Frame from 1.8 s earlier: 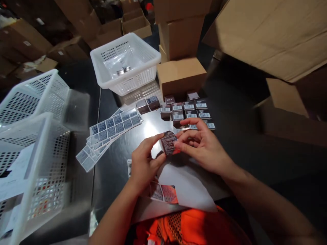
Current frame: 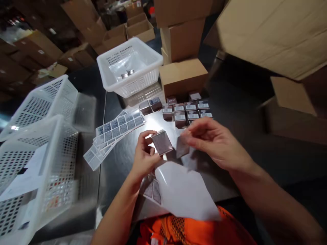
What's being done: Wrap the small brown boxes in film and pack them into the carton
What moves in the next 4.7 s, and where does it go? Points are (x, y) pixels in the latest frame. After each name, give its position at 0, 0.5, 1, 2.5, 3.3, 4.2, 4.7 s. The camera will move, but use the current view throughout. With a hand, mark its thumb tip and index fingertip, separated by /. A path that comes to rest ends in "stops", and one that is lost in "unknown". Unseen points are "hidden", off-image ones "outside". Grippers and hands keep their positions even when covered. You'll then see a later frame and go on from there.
small brown box: (162, 143) (172, 148) (172, 148) outside hidden hidden hidden
white label backing sheet: (179, 191) (180, 194) (180, 194) hidden (186, 157) (172, 157) (172, 161)
square printed label: (182, 145) (175, 151) (175, 151) hidden hidden hidden hidden
left hand: (165, 150)/(155, 134) (169, 159)/(166, 140) (169, 158)/(166, 140) unknown
right hand: (186, 142)/(191, 131) (178, 146)/(186, 128) (177, 148)/(186, 129) outside unknown

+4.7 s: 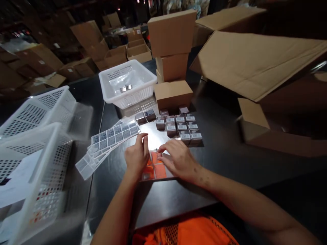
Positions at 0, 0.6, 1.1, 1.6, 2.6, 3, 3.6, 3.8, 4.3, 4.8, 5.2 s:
small brown box: (171, 129) (171, 129) (172, 134) (184, 137) (171, 150) (170, 149) (146, 134) (145, 134) (144, 137) (161, 145) (168, 151)
white label backing sheet: (162, 167) (167, 170) (178, 180) (185, 180) (188, 185) (189, 184) (167, 162) (164, 167) (166, 156) (181, 187) (184, 199)
square printed label: hidden (157, 174) (162, 180) (166, 182) (172, 187) (173, 186) (163, 167) (161, 165) (170, 154) (182, 139) (173, 149)
left hand: (144, 138)/(144, 135) (144, 139)/(142, 137) (158, 142)/(156, 139) (166, 148)/(158, 134) (172, 155)/(166, 140) (171, 154)/(164, 140) (151, 140)/(138, 130) (151, 140)/(138, 129) (149, 142)/(138, 133) (168, 152)/(158, 134) (175, 157)/(167, 140)
right hand: (160, 156)/(158, 152) (164, 151)/(162, 151) (173, 133)/(165, 120) (181, 142)/(187, 134) (176, 146)/(182, 129) (175, 142)/(186, 125) (163, 168)/(160, 151) (164, 160)/(160, 152) (167, 163)/(163, 165) (187, 138)/(188, 131) (178, 145)/(181, 126)

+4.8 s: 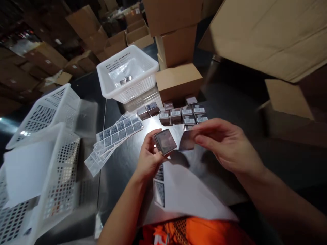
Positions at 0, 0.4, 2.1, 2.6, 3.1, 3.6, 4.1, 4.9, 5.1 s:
small brown box: (165, 142) (173, 149) outside hidden hidden hidden hidden hidden hidden
small brown box: (193, 132) (193, 132) (193, 132) (193, 132) (193, 132) (193, 132) (193, 132) (173, 140) (172, 140)
white label backing sheet: (188, 194) (192, 209) hidden (184, 192) (185, 172) (174, 166) (173, 166) (200, 212) (204, 207)
square printed label: (186, 141) (177, 151) hidden hidden hidden hidden hidden hidden hidden
left hand: (172, 153)/(160, 132) (180, 159)/(170, 138) unknown
right hand: (194, 140)/(195, 131) (182, 148)/(187, 123) outside unknown

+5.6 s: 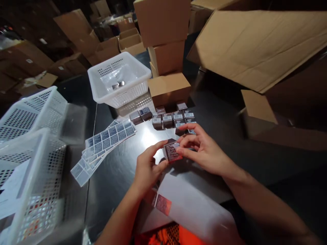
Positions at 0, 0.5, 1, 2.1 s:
small brown box: (173, 151) (173, 152) (167, 146) (153, 135)
white label backing sheet: (190, 204) (192, 207) (193, 201) (180, 177)
left hand: (167, 159)/(165, 142) (169, 160)/(165, 143) (164, 154)/(157, 139) (156, 145)/(146, 132)
right hand: (177, 149)/(179, 130) (177, 149)/(181, 136) (176, 145)/(184, 129) (184, 148)/(188, 146)

